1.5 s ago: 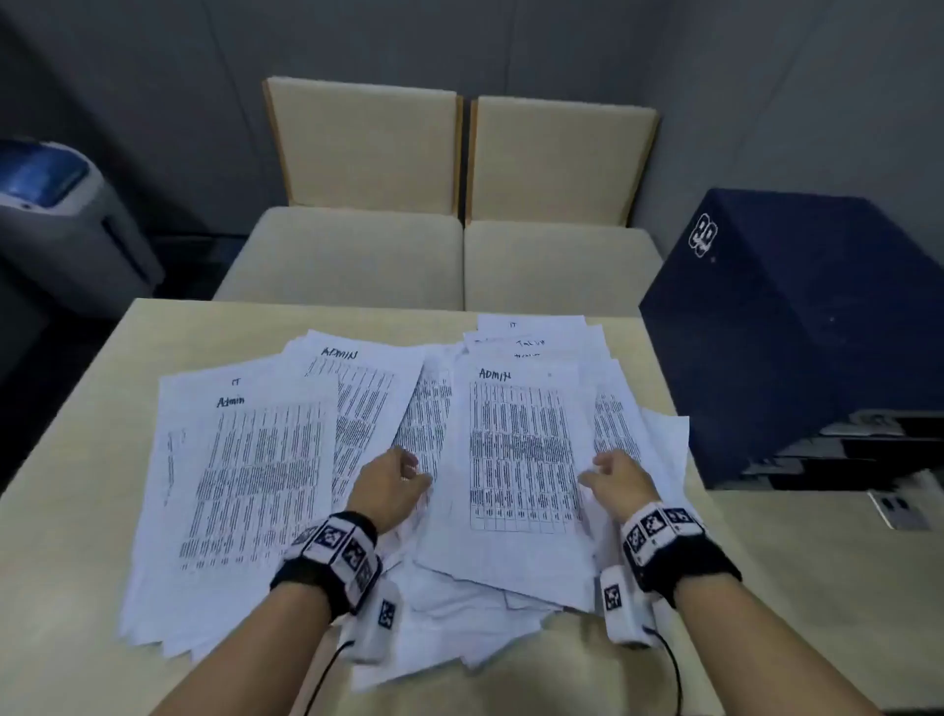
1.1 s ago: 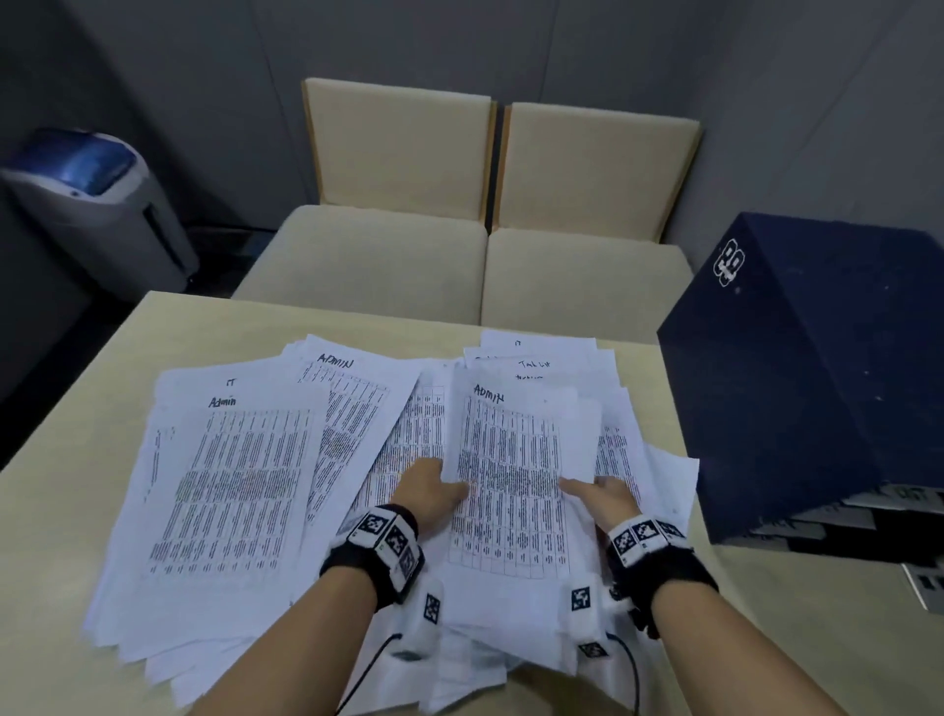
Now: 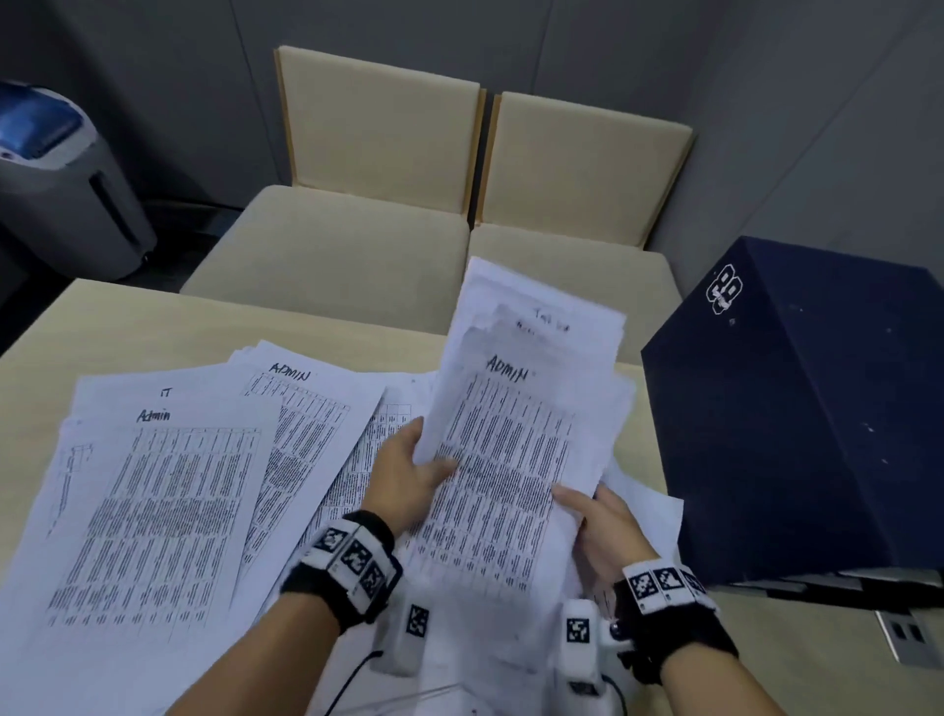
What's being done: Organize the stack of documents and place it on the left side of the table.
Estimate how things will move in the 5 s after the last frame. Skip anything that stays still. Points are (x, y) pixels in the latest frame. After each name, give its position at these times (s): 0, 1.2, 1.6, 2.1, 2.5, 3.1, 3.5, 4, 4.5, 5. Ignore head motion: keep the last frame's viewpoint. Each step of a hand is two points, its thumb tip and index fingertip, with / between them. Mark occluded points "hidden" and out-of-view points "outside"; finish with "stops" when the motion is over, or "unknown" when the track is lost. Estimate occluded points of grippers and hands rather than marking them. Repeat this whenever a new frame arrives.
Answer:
paper stack labeled ADMIN: (504, 472) (425, 423) (302, 498) (222, 490) (205, 460) (223, 369) (170, 488) (151, 473) (314, 487) (349, 502)
left hand: (454, 461)/(445, 438) (178, 487)/(156, 481) (65, 515)/(40, 504) (96, 487)/(97, 473) (80, 487)/(87, 470) (72, 437)/(106, 456) (85, 498)/(90, 461) (79, 460)/(58, 452) (231, 498)/(233, 475) (291, 479)/(269, 467)
right hand: (552, 492)/(550, 475) (476, 433)/(469, 440) (325, 483)/(372, 491) (257, 476)/(306, 445) (264, 441)/(275, 417) (238, 383)/(250, 361) (203, 478)/(279, 468) (165, 459)/(192, 446) (368, 477)/(397, 470) (391, 482)/(421, 493)

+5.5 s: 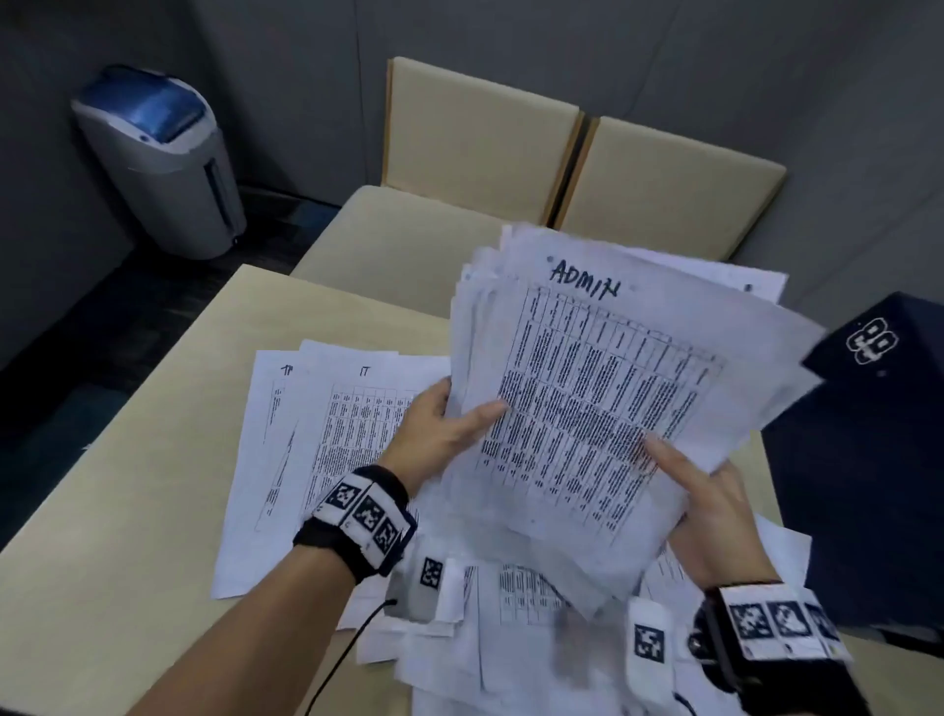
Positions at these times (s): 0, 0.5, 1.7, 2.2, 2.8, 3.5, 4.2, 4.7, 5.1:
paper stack labeled ADMIN: (597, 413) (619, 403) (549, 436) (545, 426) (582, 352) (577, 396) (568, 413) (465, 396) (328, 386)
paper stack labeled IT: (339, 450) (339, 450) (339, 450) (339, 450) (339, 450) (339, 450) (363, 478) (347, 477) (403, 439)
left hand: (507, 403)/(494, 384) (570, 393)/(532, 337) (470, 390)/(460, 352) (493, 397)/(469, 360) (516, 284)/(411, 217) (516, 381)/(504, 360) (305, 468)/(246, 464) (324, 462)/(298, 434) (238, 397)/(238, 378)
right hand: (646, 444)/(650, 411) (634, 445)/(665, 414) (645, 486)/(660, 455) (641, 454)/(676, 401) (646, 395)/(651, 402) (592, 431)/(601, 437) (622, 438)/(617, 445) (503, 407)/(507, 398) (366, 401)/(364, 401)

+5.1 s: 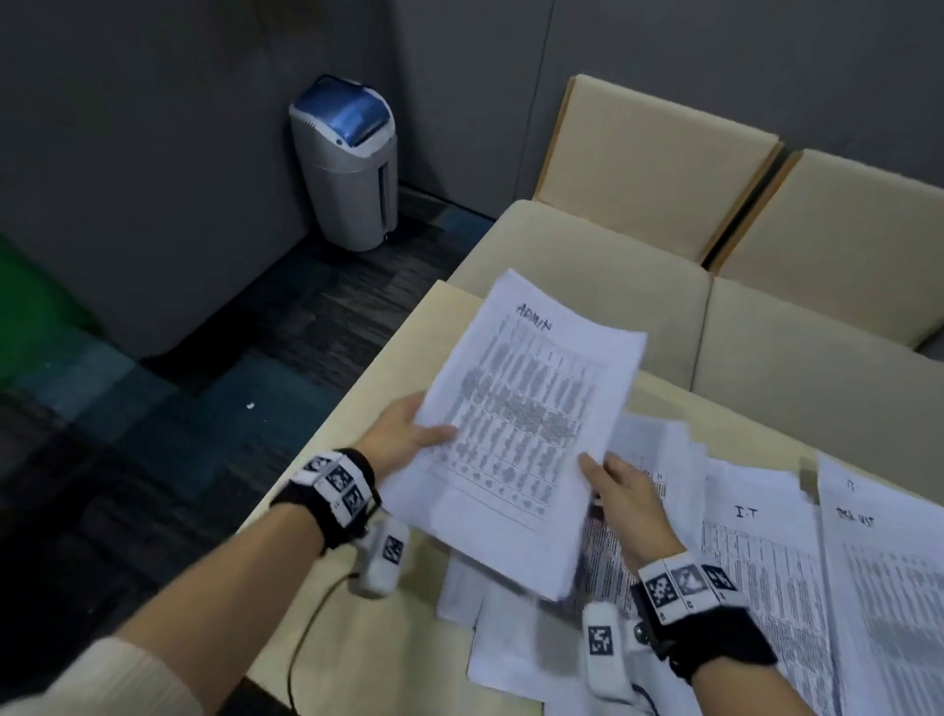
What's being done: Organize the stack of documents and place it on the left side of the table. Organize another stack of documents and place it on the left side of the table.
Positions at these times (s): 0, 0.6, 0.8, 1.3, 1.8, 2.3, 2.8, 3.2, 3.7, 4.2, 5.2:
paper stack labeled ADMIN: (516, 421) (420, 395) (413, 403) stops
paper stack labeled IT: (619, 509) (578, 528) (567, 530) (745, 576) (796, 643) (882, 660) outside outside outside (754, 629) (755, 594)
loose pile of mixed documents: hidden hidden hidden (554, 495) (641, 570) (734, 646) outside stops
left hand: (458, 429)/(451, 405) (490, 431)/(467, 418) (511, 479)/(478, 454) (551, 532)/(502, 477) (591, 538)/(549, 520) (690, 586)/(620, 550) (762, 589)/(733, 576) (917, 655)/(835, 599) (893, 644)/(803, 555) (674, 595)/(670, 581) (662, 537)/(661, 518)
right hand: (582, 459)/(574, 456) (639, 512)/(680, 526) (622, 534)/(637, 537) (820, 591)/(820, 591) (869, 661)/(871, 657) outside outside outside outside outside/(887, 715) outside

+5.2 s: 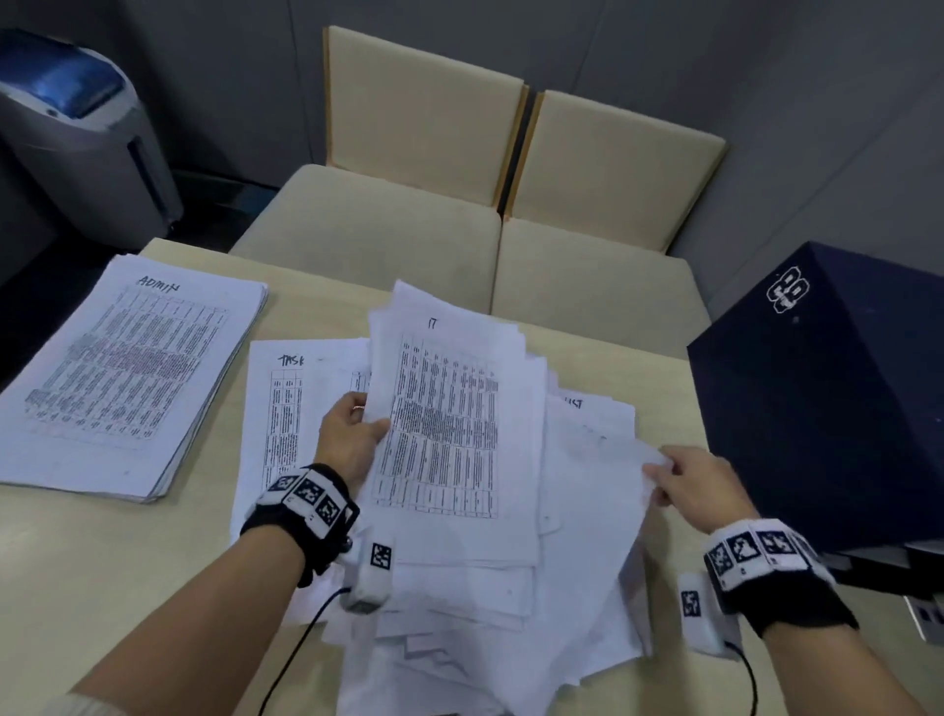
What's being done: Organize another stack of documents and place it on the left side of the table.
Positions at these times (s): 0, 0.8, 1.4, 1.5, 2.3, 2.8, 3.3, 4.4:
paper stack labeled IT: (450, 443) (463, 476) (531, 483) (552, 461) (560, 459) (534, 477) (555, 479) (518, 483)
left hand: (386, 425)/(384, 408) (409, 429)/(407, 439) (482, 456)/(482, 422) (500, 427)/(494, 397) (454, 423)/(442, 445) (460, 452)/(427, 440) (505, 476)/(484, 435) (482, 461)/(469, 422)
right hand: (646, 468)/(651, 486) (497, 389)/(517, 354) (579, 467)/(599, 460) (601, 450)/(606, 444) (620, 433)/(624, 426) (617, 497)/(634, 512) (607, 467)/(618, 474) (567, 480)/(583, 469)

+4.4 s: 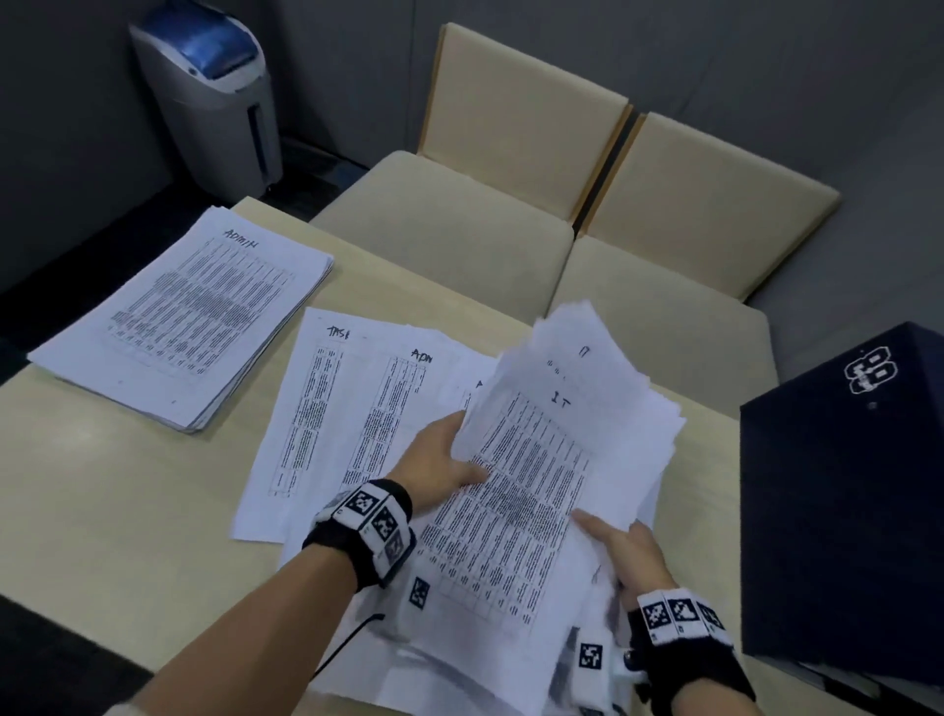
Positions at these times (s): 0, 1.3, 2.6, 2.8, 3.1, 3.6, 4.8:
paper stack labeled IT: (524, 502) (545, 346) (551, 353) (533, 357) (535, 354) (574, 358) (549, 238)
left hand: (491, 471)/(488, 430) (494, 326)/(469, 268) (518, 289)/(474, 249) (503, 253)/(476, 253) (515, 217)/(469, 232) (530, 343)/(495, 292) (445, 240)/(465, 239)
right hand: (574, 513)/(595, 506) (660, 394)/(623, 397) (600, 383)/(630, 363) (583, 402)/(598, 387) (577, 401)/(588, 385) (573, 408)/(606, 376) (601, 385)/(641, 365)

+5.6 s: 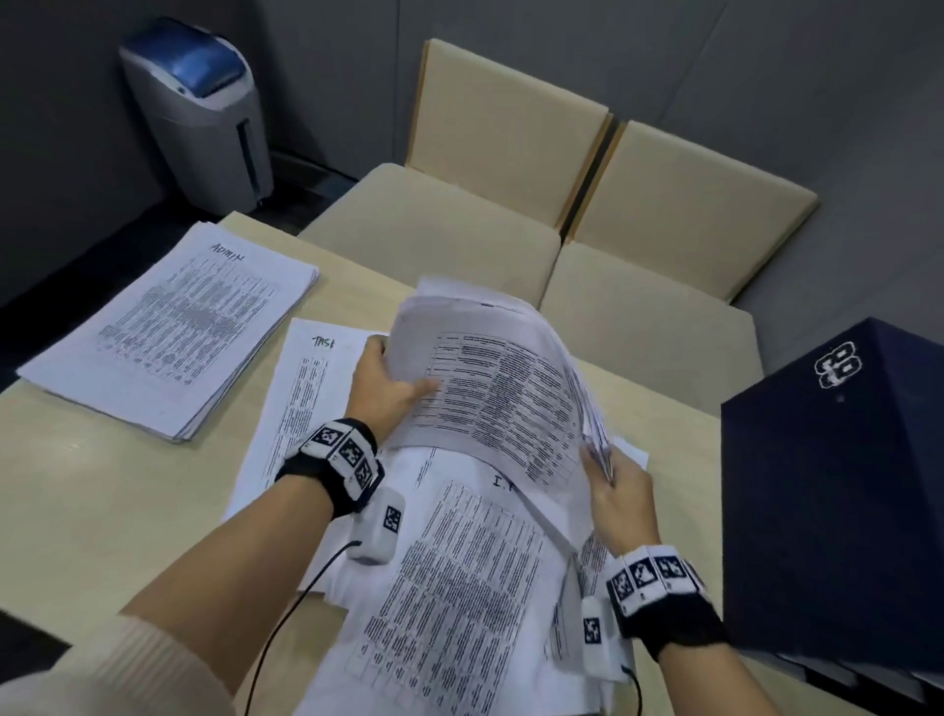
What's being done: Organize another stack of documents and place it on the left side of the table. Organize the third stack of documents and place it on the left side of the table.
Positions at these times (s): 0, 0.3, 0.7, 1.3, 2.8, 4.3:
paper stack labeled IT: (494, 399) (513, 324) (292, 271) (168, 315) (171, 323) (171, 323)
loose pile of mixed documents: (443, 568) (443, 568) (443, 568) (443, 568) (443, 518) (493, 541)
left hand: (443, 382)/(404, 351) (413, 356)/(361, 357) (269, 322)/(242, 283) (121, 318)/(103, 292) (412, 460)/(365, 447) (370, 459)/(341, 430)
right hand: (585, 448)/(577, 459) (567, 404)/(559, 413) (314, 399)/(331, 372) (433, 419)/(443, 414) (533, 486)/(555, 493) (588, 559)/(594, 540)

